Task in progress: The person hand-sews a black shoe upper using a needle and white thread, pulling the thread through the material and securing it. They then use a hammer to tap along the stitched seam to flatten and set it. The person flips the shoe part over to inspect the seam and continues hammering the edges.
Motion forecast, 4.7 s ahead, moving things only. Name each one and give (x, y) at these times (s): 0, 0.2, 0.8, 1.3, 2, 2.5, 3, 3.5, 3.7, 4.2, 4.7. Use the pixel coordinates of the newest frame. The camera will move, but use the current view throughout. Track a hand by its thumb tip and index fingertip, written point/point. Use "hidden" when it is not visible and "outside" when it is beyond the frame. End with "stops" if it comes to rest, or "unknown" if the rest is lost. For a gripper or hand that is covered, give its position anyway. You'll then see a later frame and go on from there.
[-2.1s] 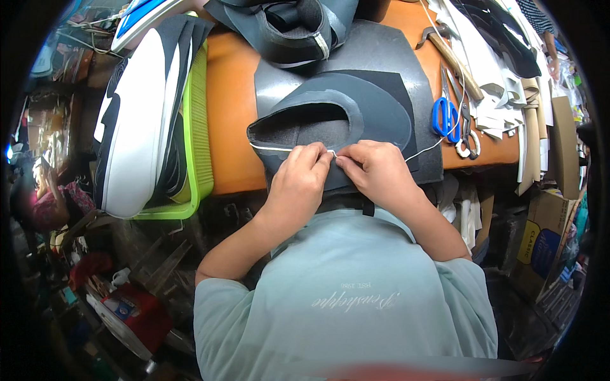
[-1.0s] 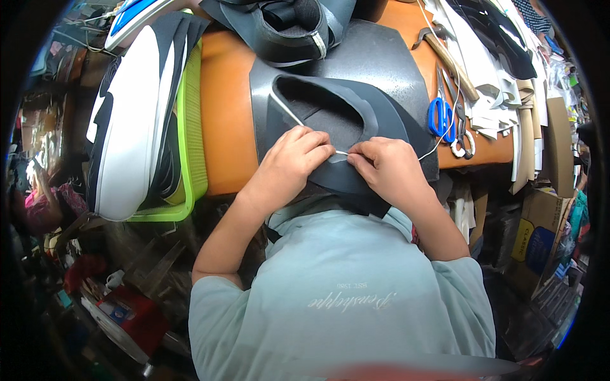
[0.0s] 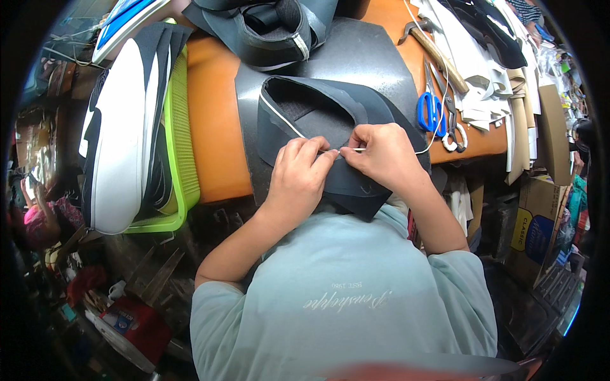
black shoe upper: (334, 131) (334, 130) (337, 129) (339, 132) (338, 125) (345, 131) (345, 132) (351, 129) (355, 129) (349, 126) (348, 124)
white cord: (355, 150) (348, 149) (351, 143) (355, 147) (372, 136) (363, 150) (362, 148) (373, 149) (373, 151) (374, 147) (384, 144)
left hand: (321, 166)/(334, 151) (325, 167)/(339, 152) (328, 168)/(346, 150) (331, 159)/(344, 150) (352, 159)/(357, 147) (335, 168)/(349, 162) (339, 167)/(359, 155) (350, 160)/(365, 153) (347, 157)/(363, 156) (348, 171)/(369, 152) (364, 170)/(373, 142)
right hand: (348, 151)/(355, 146) (359, 147)/(364, 145) (359, 138)/(364, 136) (366, 147)/(370, 144) (364, 136)/(370, 132) (375, 146)/(377, 142) (370, 144)/(376, 142) (377, 149)/(382, 145) (380, 147)/(384, 142) (381, 143)/(383, 139) (382, 149)/(393, 146)

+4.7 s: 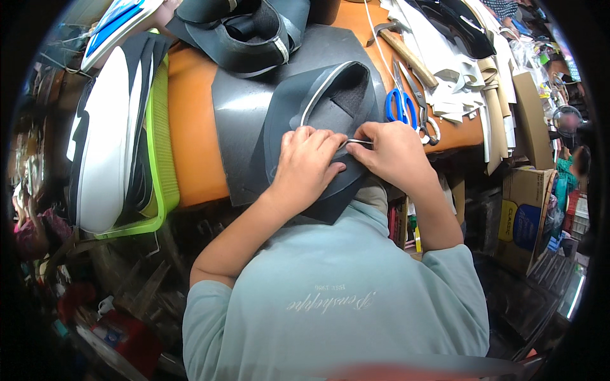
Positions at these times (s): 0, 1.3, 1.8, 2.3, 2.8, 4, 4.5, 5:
black shoe upper: (319, 124) (297, 133) (302, 129) (301, 127) (299, 129) (294, 138) (287, 139) (289, 142)
white cord: (356, 141) (332, 149) (340, 145) (341, 141) (356, 137) (354, 141) stops
left hand: (337, 168)/(343, 139) (303, 178)/(325, 156) (319, 163)/(326, 156) (318, 165)/(335, 148) (322, 160)/(340, 137) (345, 160)/(351, 143) (348, 148)/(343, 149) (341, 156)/(351, 141)
right hand: (353, 146)/(365, 143) (340, 144)/(349, 144) (350, 146)/(363, 143) (350, 136)/(357, 136) (348, 137)/(357, 137) (368, 134)/(365, 118) (364, 142)/(357, 128) (372, 141)/(363, 124)

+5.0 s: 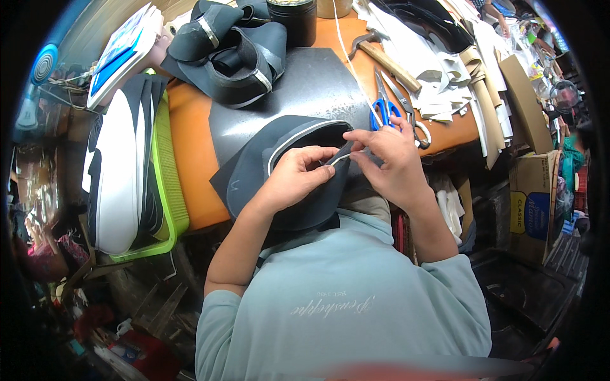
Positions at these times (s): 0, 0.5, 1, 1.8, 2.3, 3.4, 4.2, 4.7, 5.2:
black shoe upper: (281, 164) (281, 164) (279, 166) (277, 170) (269, 176) (262, 162) (251, 164) (274, 138) (300, 150)
white cord: (341, 158) (339, 159) (334, 173) (334, 156) (329, 160) (323, 81) (325, 54) stops
blue-handled scissors: (383, 105) (383, 105) (383, 105) (383, 105) (383, 105) (382, 105) (349, 145) (422, 115) (427, 91)
left hand: (332, 172)/(342, 157) (329, 173)/(340, 158) (327, 172)/(338, 153) (328, 173)/(335, 159) (324, 172)/(328, 154) (306, 132)/(306, 131) (288, 133)/(289, 129) (324, 180)/(324, 175) (339, 224)/(337, 207)
right hand: (358, 154)/(345, 140) (356, 151)/(346, 133) (348, 175)/(337, 152) (344, 153)/(337, 132) (345, 153)/(335, 126) (378, 122)/(386, 99) (363, 164)/(360, 139) (421, 128)/(425, 114) (395, 73)/(389, 61)

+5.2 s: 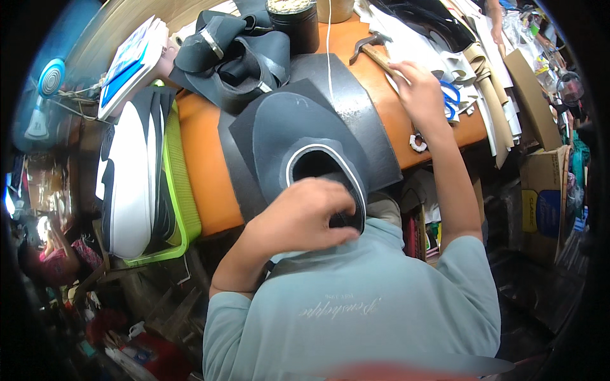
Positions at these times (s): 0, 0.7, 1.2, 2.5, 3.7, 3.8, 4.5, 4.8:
black shoe upper: (307, 157) (326, 168) (321, 174) (326, 172) (339, 198) (331, 194) (342, 193) (337, 193)
wooden-handled hammer: (383, 61) (357, 38) (327, 163) (407, 110) stops
left hand: (346, 228)/(344, 212) (297, 174)/(292, 133) (296, 181)/(290, 124) (317, 211)/(322, 181) (321, 172)/(326, 164) (330, 169)/(329, 161) (328, 165)/(326, 157) (322, 152)/(321, 147)
right hand: (399, 76)/(393, 63) (355, 57)/(345, 53) (328, 172)/(305, 154) (402, 113)/(394, 97) (349, 205)/(322, 140) (343, 197)/(324, 133) (338, 164)/(344, 156) (334, 183)/(335, 150)

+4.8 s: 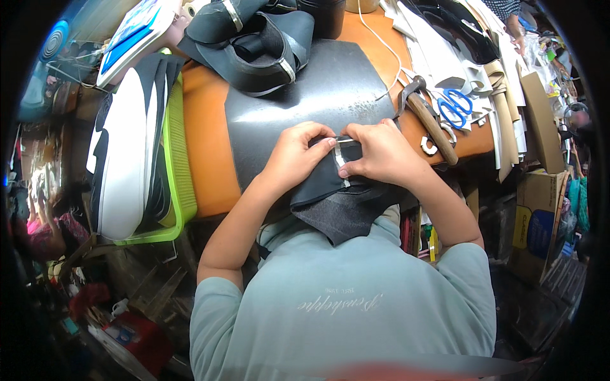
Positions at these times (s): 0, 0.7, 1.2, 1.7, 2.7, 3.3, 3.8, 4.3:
black shoe upper: (343, 186) (344, 186) (344, 189) (354, 185) (335, 191) stops
wooden-handled hammer: (425, 116) (425, 116) (425, 116) (416, 106) (362, 155) (353, 160) (354, 164) (348, 169)
left hand: (334, 142)/(332, 136) (327, 160)/(331, 149) (327, 164)/(333, 159) (326, 165)/(333, 160) (319, 159)/(318, 148) (316, 171)/(317, 163) (310, 173)/(312, 165) (308, 176)/(309, 167)
right hand: (342, 175)/(346, 142) (353, 153)/(345, 150) (358, 155)/(351, 157) (412, 116)/(405, 96) (371, 175)/(361, 159) (365, 175)/(359, 166) (366, 180)/(356, 169) (356, 184)/(349, 174)

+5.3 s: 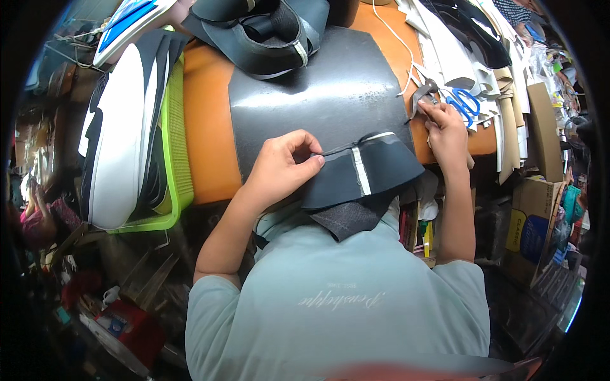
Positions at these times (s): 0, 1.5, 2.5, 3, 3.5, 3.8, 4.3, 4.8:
black shoe upper: (353, 179) (339, 165) (325, 172) stops
wooden-handled hammer: (431, 110) (432, 107) (363, 141) (361, 142) (350, 147) (342, 149) (341, 152) (365, 134)
left hand: (319, 164)/(315, 158) (321, 140)/(325, 133) (309, 146)/(312, 137) (309, 151)/(312, 144) (304, 153)/(303, 145) (305, 156)/(302, 150) (303, 156)/(299, 146) (302, 156)/(296, 150)
right hand: (428, 117)/(421, 101) (431, 118)/(435, 97) (363, 157)/(357, 141) (361, 160)/(356, 147) (356, 164)/(349, 149) (351, 163)/(339, 143) (347, 167)/(338, 154) (377, 146)/(370, 127)

